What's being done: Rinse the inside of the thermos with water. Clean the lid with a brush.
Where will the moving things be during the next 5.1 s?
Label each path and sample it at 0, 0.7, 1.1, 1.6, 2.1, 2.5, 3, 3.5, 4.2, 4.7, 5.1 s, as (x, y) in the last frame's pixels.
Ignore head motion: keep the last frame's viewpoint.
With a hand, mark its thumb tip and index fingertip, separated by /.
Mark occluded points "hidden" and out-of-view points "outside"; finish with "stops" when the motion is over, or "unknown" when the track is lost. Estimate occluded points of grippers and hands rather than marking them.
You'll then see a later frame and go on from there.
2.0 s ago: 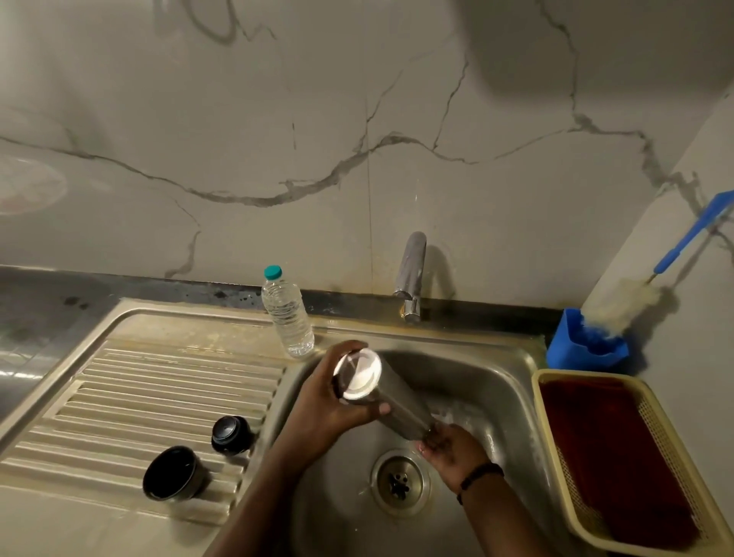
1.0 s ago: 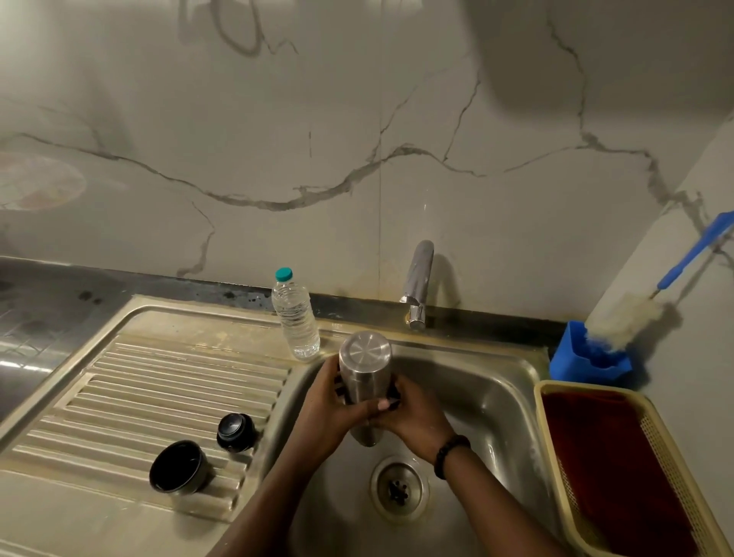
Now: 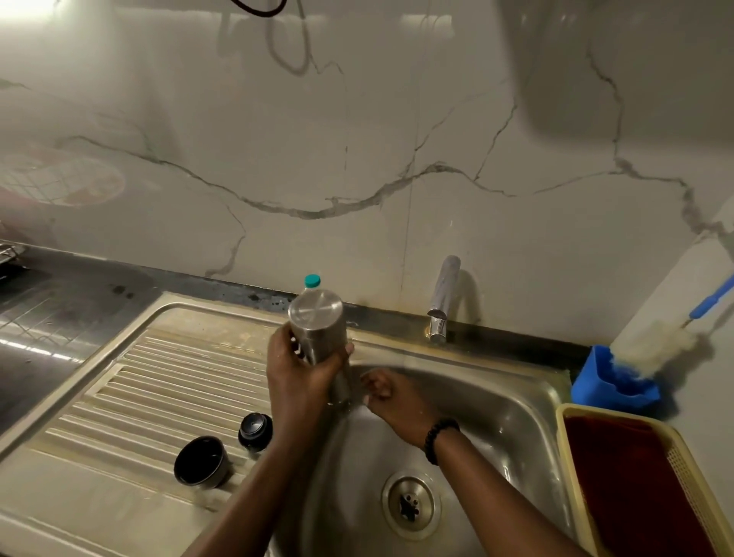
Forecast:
stainless steel thermos: (325, 345) (270, 338) (265, 338) stops
black thermos stopper lid: (256, 431) (256, 431) (256, 431) (256, 431) (256, 431) (256, 431) (256, 435) (297, 409) (394, 353) (407, 345) (400, 338)
left hand: (349, 353)/(309, 327) (291, 342)/(251, 316) (284, 345)/(249, 316) (279, 351)/(253, 315) (277, 359)/(248, 322) (266, 357)/(236, 330) (228, 383)/(226, 378) (277, 398)/(281, 392) (388, 378)/(372, 334) (401, 365)/(385, 318) (404, 348)/(383, 325)
right hand: (364, 398)/(357, 385) (288, 350)/(283, 315) (280, 342)/(281, 323) (280, 353)/(283, 328) (279, 355)/(283, 332) (287, 361)/(289, 335) (257, 455)/(242, 411) (305, 401)/(301, 399) (417, 333)/(382, 333) (439, 317)/(395, 321) (418, 327)/(393, 313)

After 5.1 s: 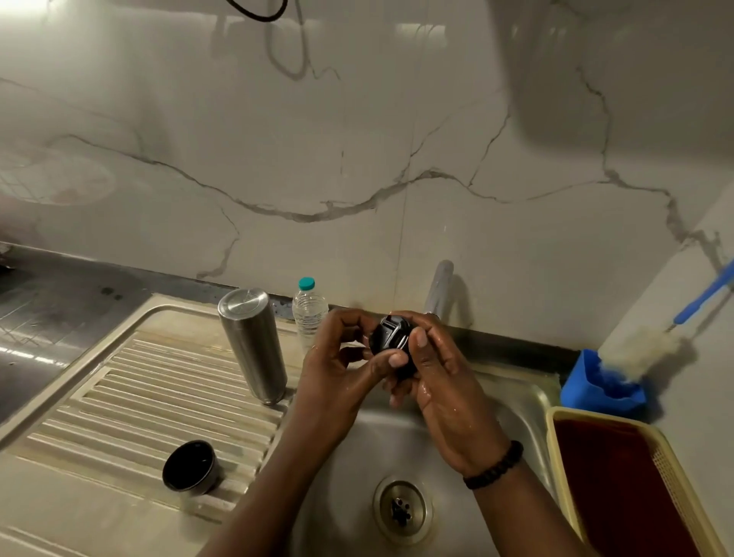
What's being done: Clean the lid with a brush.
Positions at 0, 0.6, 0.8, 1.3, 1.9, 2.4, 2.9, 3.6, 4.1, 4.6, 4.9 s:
black thermos stopper lid: (395, 341) (429, 351) (427, 350) (426, 355) (439, 359) (480, 368) (481, 361) (416, 353) (371, 347) (374, 348) (378, 340)
blue and white bottle brush: (645, 350) (645, 350) (645, 350) (645, 350) (645, 350) (645, 350) (637, 330) (595, 282) (477, 369) (476, 377) (499, 354)
left hand: (399, 351)/(378, 328) (417, 364)/(406, 324) (413, 358)/(410, 345) (407, 331)/(411, 322) (465, 379)/(446, 338) (505, 385)/(485, 346) (502, 374)/(478, 348) (417, 350)/(415, 335) (396, 346)/(377, 322) (403, 360)/(374, 324) (405, 359)/(375, 320)
right hand: (413, 331)/(388, 316) (463, 317)/(403, 324) (464, 319)/(405, 323) (458, 326)/(401, 329) (453, 400)/(459, 380) (620, 336)/(599, 316) (638, 330)/(631, 329) (578, 293)/(593, 276) (459, 378)/(455, 321) (461, 388)/(453, 345) (482, 362)/(474, 320)

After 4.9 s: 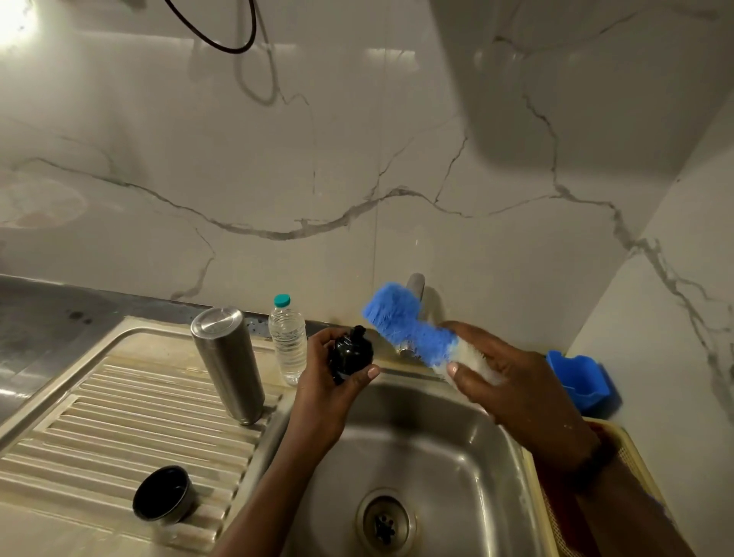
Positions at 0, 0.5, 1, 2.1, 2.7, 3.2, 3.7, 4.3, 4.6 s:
blue and white bottle brush: (470, 362) (455, 367) (451, 375) (439, 394) (432, 389) (424, 395) (428, 404) (429, 398) (434, 392)
left hand: (377, 371)/(348, 334) (369, 370)/(348, 336) (381, 375)/(354, 341) (333, 353)/(335, 332) (331, 336)/(345, 325) (340, 354)/(340, 334) (338, 347)/(351, 339) (326, 352)/(337, 337) (347, 353)/(348, 333)
right hand: (448, 369)/(440, 329) (427, 371)/(424, 321) (423, 382)/(423, 339) (410, 404)/(412, 347) (406, 396)/(412, 345) (399, 400)/(406, 350) (403, 410)/(409, 360) (403, 402)/(409, 359) (407, 396)/(418, 352)

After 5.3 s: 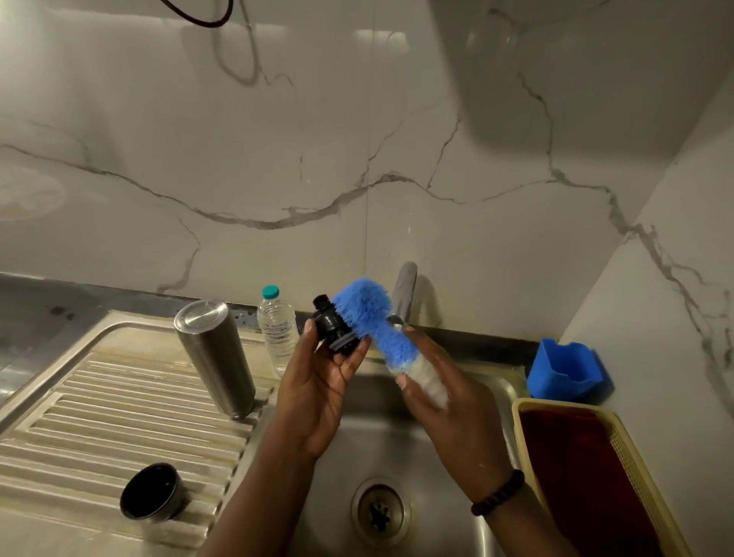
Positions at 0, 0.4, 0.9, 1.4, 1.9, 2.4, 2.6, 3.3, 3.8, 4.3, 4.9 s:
black thermos stopper lid: (334, 327) (329, 324) (330, 327) (328, 341) (332, 340) (326, 347) (330, 338) (332, 324) (338, 331) (348, 337) (334, 336)
blue and white bottle brush: (424, 378) (427, 374) (426, 373) (420, 379) (424, 377) (420, 378) (415, 390) (420, 395) stops
left hand: (320, 325)/(342, 312) (327, 326)/(336, 311) (310, 321)/(327, 310) (305, 327)/(329, 318) (325, 327)/(333, 317) (306, 330)/(327, 324) (315, 320)/(326, 321) (334, 340)/(331, 313) (363, 354)/(338, 323) (371, 364)/(355, 322) (359, 357)/(340, 320)
right hand: (400, 382)/(412, 328) (399, 375)/(416, 324) (398, 379)/(408, 326) (391, 384)/(401, 333) (398, 382)/(407, 334) (399, 381)/(407, 336) (392, 392)/(403, 347) (404, 388)/(417, 349) stops

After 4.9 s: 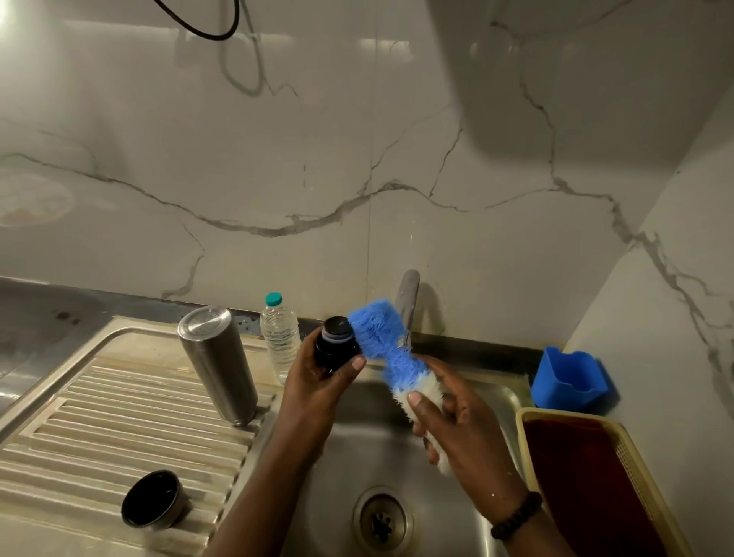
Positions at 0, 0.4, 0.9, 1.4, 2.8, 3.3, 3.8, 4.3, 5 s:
black thermos stopper lid: (336, 343) (326, 342) (320, 344) (342, 362) (334, 342) stops
blue and white bottle brush: (424, 401) (423, 403) (414, 413) (419, 383) (442, 387) (442, 394) (438, 405) (434, 411) (427, 414)
left hand: (362, 365)/(343, 328) (356, 364)/(334, 328) (346, 370)/(324, 338) (359, 381)/(350, 343) (355, 366)/(336, 325) (352, 357)/(339, 331) (355, 366)/(339, 331) (353, 371)/(337, 343) (351, 358)/(339, 339)
right hand: (407, 396)/(417, 355) (408, 400)/(413, 358) (389, 415)/(392, 372) (397, 375)/(401, 328) (420, 389)/(422, 341) (425, 388)/(428, 352) (415, 408)/(412, 360) (411, 419)/(406, 363) (403, 419)/(401, 370)

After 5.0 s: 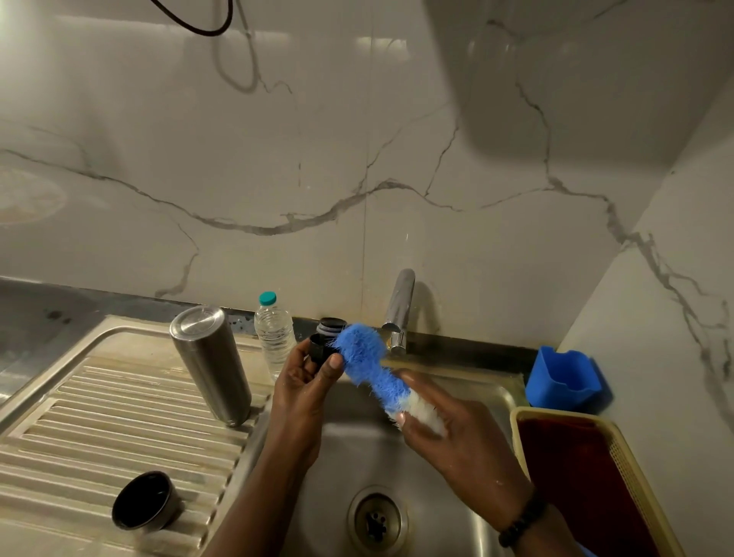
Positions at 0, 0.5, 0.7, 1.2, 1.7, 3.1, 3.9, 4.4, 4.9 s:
black thermos stopper lid: (327, 342) (341, 343) (338, 342) (342, 338) (327, 342) (339, 342) (345, 348) (344, 353) (344, 358)
blue and white bottle brush: (421, 415) (433, 405) (433, 406) (430, 404) (419, 417) (430, 408) (430, 409) (430, 418) (431, 418)
left hand: (345, 358)/(334, 339) (355, 360)/(349, 337) (353, 354)/(346, 331) (356, 363)/(340, 332) (340, 361)/(327, 337) (354, 358)/(338, 329) (348, 364)/(348, 338) (343, 363)/(348, 343) (344, 354)/(349, 350)
right hand: (397, 419)/(395, 369) (406, 409)/(408, 370) (409, 409)/(414, 371) (406, 407)/(413, 357) (396, 420)/(397, 380) (409, 411)/(414, 368) (410, 413)/(415, 366) (409, 419)/(414, 372) (409, 419)/(410, 373)

